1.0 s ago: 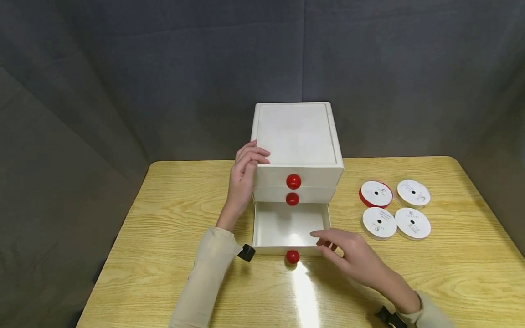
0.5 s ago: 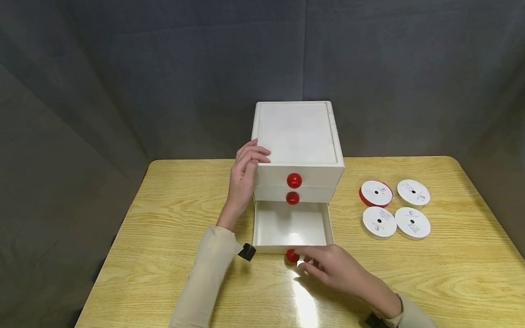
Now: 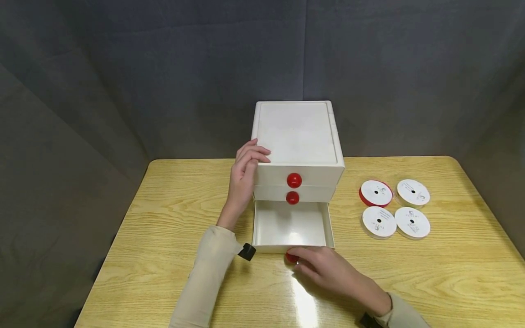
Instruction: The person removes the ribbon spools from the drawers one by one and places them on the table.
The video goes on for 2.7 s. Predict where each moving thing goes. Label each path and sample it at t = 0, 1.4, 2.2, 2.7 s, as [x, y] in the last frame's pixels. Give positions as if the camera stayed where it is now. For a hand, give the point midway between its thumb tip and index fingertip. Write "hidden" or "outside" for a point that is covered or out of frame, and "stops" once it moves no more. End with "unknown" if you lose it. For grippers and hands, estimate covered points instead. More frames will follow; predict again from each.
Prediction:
white plastic drawer with red knob: [293, 233] [292, 220] [291, 209] [292, 206]
right hand: [291, 253] [291, 232] [288, 215] [288, 210]

